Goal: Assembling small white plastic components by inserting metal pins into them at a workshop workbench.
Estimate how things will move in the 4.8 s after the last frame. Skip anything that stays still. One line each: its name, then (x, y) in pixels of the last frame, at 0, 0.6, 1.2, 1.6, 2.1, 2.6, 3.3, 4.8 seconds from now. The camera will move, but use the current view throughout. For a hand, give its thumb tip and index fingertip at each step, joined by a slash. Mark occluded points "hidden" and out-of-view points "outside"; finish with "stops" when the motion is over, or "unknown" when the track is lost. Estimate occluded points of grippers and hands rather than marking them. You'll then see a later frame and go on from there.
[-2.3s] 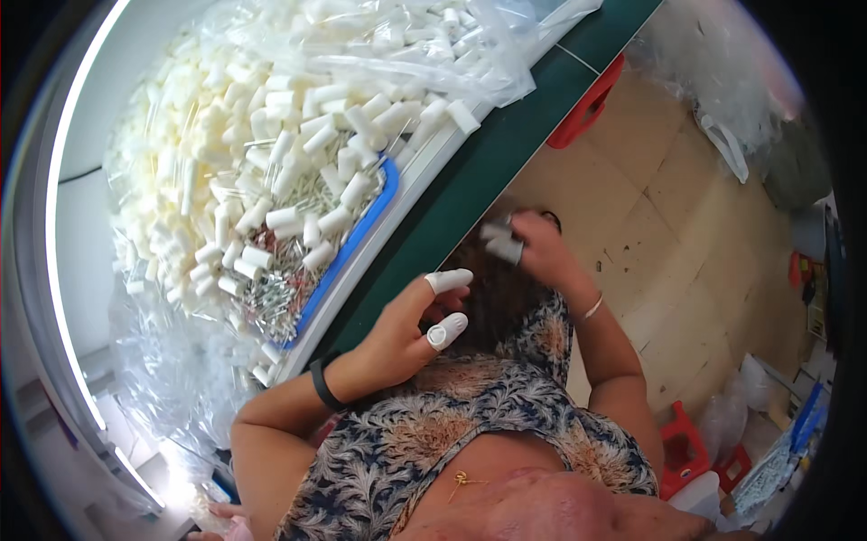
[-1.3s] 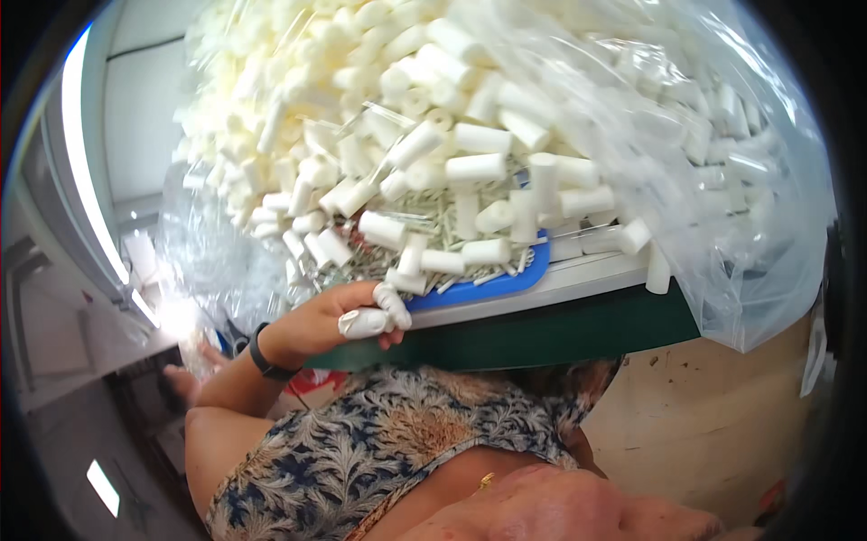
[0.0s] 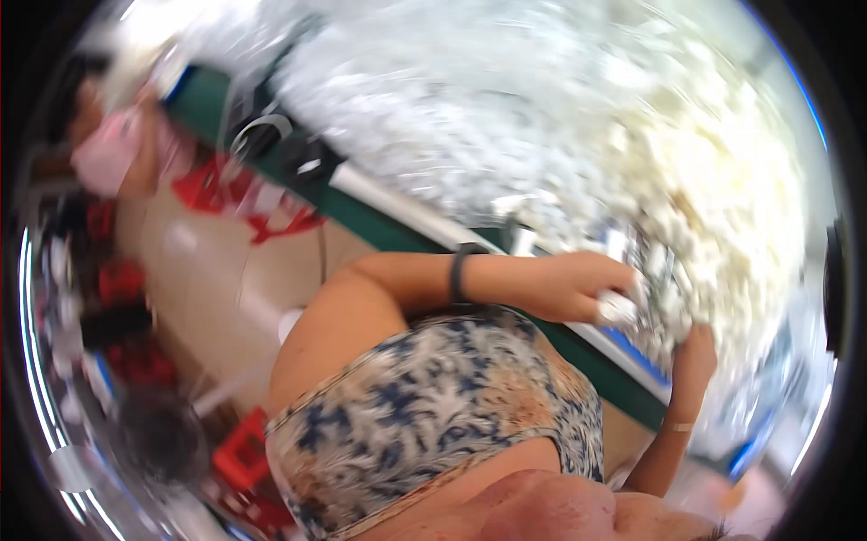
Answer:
left hand: (622, 320)/(633, 310) (610, 261)/(630, 243) (608, 286)/(614, 271) (554, 278)/(558, 280) (582, 300)/(590, 301) (596, 311)/(613, 308) (589, 325)/(602, 325) (598, 182)/(601, 184)
right hand: (685, 344)/(689, 328) (696, 342)/(699, 331) (635, 337)/(652, 340) (622, 337)/(636, 337) (619, 358)/(632, 354) (627, 351)/(639, 353) (621, 361)/(634, 352) (648, 342)/(653, 335)

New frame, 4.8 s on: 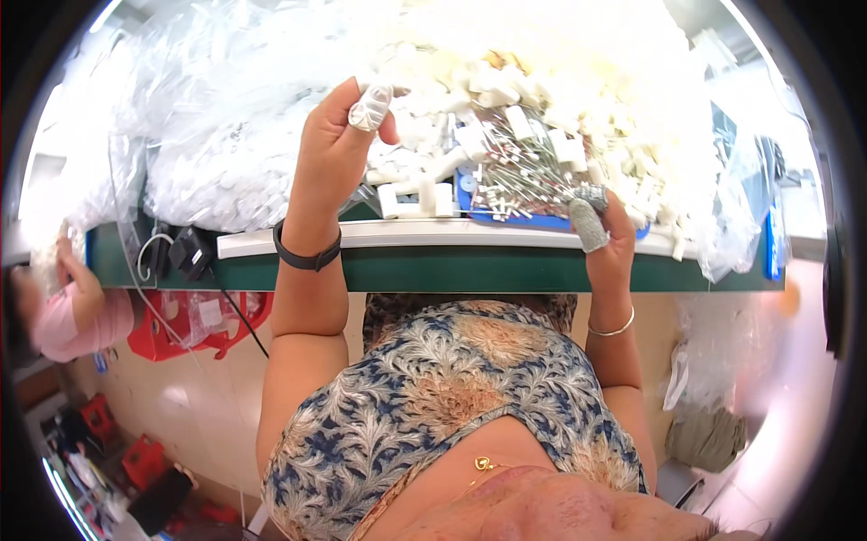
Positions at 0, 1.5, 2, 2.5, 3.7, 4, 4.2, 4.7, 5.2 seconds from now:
white foam roller: hidden hidden hidden hidden (498, 210) (499, 175) (509, 171) (519, 188) (508, 177)
metal pin with white tip: hidden (539, 175) (544, 191) (528, 193) (549, 173) (554, 168) (527, 166) (531, 162) (530, 157)
round white plastic cap: hidden (505, 154) (519, 172) (521, 187) (569, 187) (581, 187) (554, 187) (551, 183) (551, 175)
left hand: (389, 99)/(401, 101) (488, 157)/(503, 140) (516, 185)/(524, 155) (518, 195)/(523, 182) (525, 229)/(527, 208) (501, 169)/(505, 160) (512, 169)/(503, 146) (523, 190)/(512, 155) (499, 187)/(500, 177)
right hand: (571, 207)/(572, 198) (553, 199)/(578, 200) (561, 217)/(586, 218) (561, 209)/(562, 197) (552, 242)/(560, 229) (565, 203)/(584, 163) (534, 203)/(562, 170) (539, 194)/(563, 165) (539, 196)/(558, 166)

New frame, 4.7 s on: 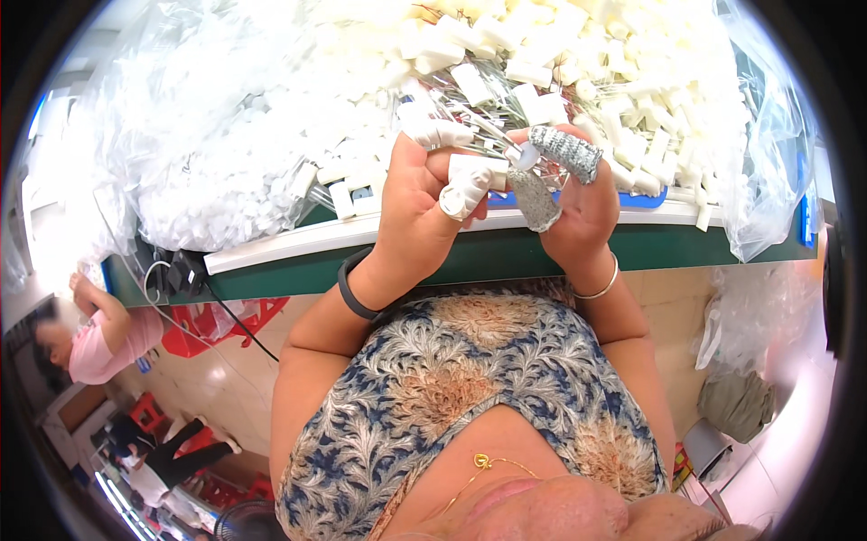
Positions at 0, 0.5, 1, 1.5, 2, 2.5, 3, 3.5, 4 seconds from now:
white foam roller: (480, 170) (472, 153) (500, 190) (512, 154) (495, 159) (492, 198) (484, 215) (492, 212) (468, 206)
round white plastic cap: (526, 156) (528, 143) (528, 187) hidden hidden hidden (504, 216) (504, 204) (473, 195)
left hand: (480, 174)/(469, 128) (458, 169)/(464, 153) (490, 206)/(486, 171) (375, 157)/(356, 134) (415, 177)/(435, 153) (469, 214)/(482, 191) (476, 231)/(473, 210) (501, 225)/(476, 216) (448, 171)/(483, 188)
right hand: (511, 171)/(539, 131) (514, 171)/(538, 130) (517, 210)/(517, 161) (508, 178)/(523, 136) (493, 183)/(504, 138) (528, 201)/(526, 190) (541, 211)/(541, 211) (522, 229)/(521, 216) (508, 232)/(500, 206)

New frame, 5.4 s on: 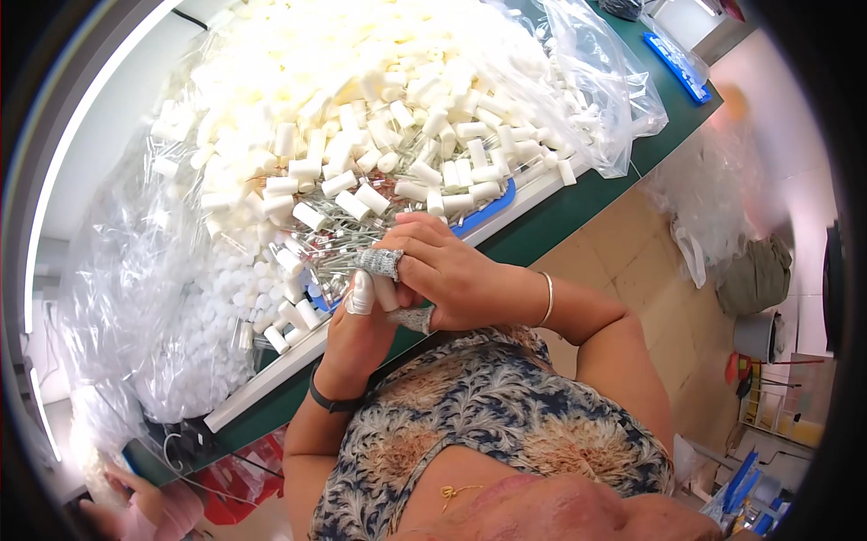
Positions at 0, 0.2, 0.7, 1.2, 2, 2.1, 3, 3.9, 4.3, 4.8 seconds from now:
white foam roller: (385, 291) (429, 182) hidden hidden hidden hidden hidden hidden hidden hidden
clear plastic bag: (589, 81) (589, 81) (573, 67) (571, 45) (474, 115) stops
left hand: (352, 271)/(399, 273) (356, 279)/(403, 247) (495, 153)/(541, 136) (442, 74)/(467, 70) (424, 270)/(429, 245) (404, 292)/(396, 272) (353, 341)/(343, 323) (298, 343)/(287, 326) (310, 344)/(309, 329) (281, 343)/(272, 327)
right hand: (409, 308)/(384, 269) (424, 217)/(426, 148) (550, 41)/(534, 29) (620, 50)/(604, 36) (451, 286)/(430, 263) (427, 285)/(414, 270) (508, 195)/(516, 188) (467, 238)/(437, 238) (450, 237)/(436, 227) (358, 313)/(351, 288)

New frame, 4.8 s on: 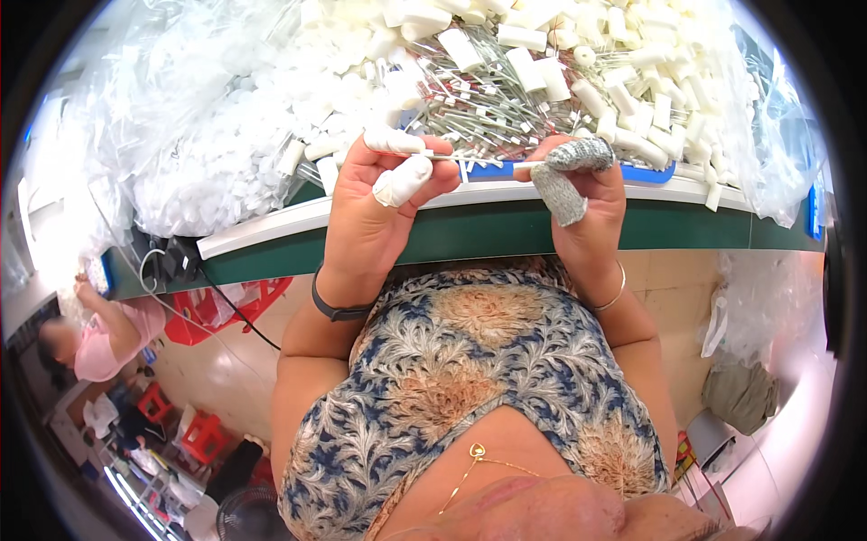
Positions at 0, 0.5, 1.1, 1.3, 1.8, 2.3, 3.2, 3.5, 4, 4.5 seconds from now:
metal pin with white tip: (482, 161) (491, 168) (498, 176) (501, 179) (517, 147) (494, 153) hidden hidden hidden hidden
round white plastic cap: hidden hidden hidden hidden hidden (434, 150) hidden hidden hidden (532, 147)
left hand: (417, 167)/(412, 142) (433, 177)/(424, 152) (480, 188)/(478, 160) (483, 189)/(489, 165) (338, 133)/(338, 114) (404, 153)/(432, 118) (530, 164)/(540, 141) (528, 151)/(537, 145) (546, 148)/(557, 143) (530, 177)/(529, 128)
right hand: (541, 185)/(552, 153) (542, 187)/(550, 155) (516, 187)/(520, 136) (515, 184)/(519, 162) (535, 167)/(550, 145) (515, 177)/(532, 157) (577, 143)/(577, 129) (572, 142)/(570, 122) (580, 125)/(576, 115) (526, 166)/(524, 140)

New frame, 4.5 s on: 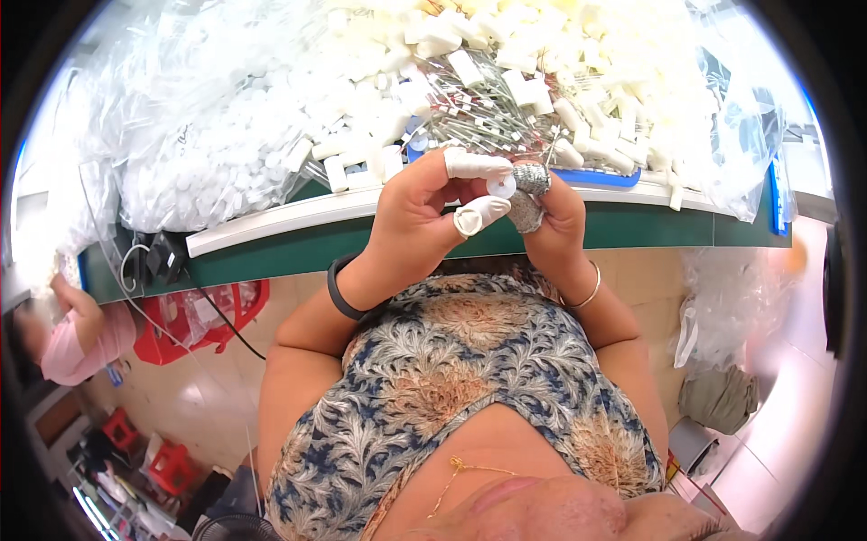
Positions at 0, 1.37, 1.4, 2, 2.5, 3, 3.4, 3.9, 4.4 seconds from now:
white foam roller: hidden (362, 159) (361, 159) (432, 150) (457, 163) (461, 162) (448, 151) (490, 184) (502, 159)
metal pin with white tip: hidden hidden hidden (477, 141) (458, 152) (473, 141) (487, 181) hidden hidden
round white plastic cap: (501, 184) (531, 173) (530, 173) (512, 158) (488, 168) (499, 162) (518, 195) (510, 180) hidden
left hand: (497, 211)/(499, 166) (359, 186)/(346, 176) (360, 192)/(348, 182) (424, 153)/(420, 129) (442, 158)/(452, 125) (449, 172)/(461, 122) (433, 163)/(441, 123) (486, 203)/(476, 170) (296, 159)/(299, 132)
right hand: (494, 201)/(495, 177) (513, 190)/(526, 152) (513, 189)/(526, 153) (491, 178)/(507, 139) (479, 184)/(496, 139) (484, 180)/(497, 145) (505, 213)/(518, 193) (489, 215)/(495, 165) (498, 176)/(510, 137)

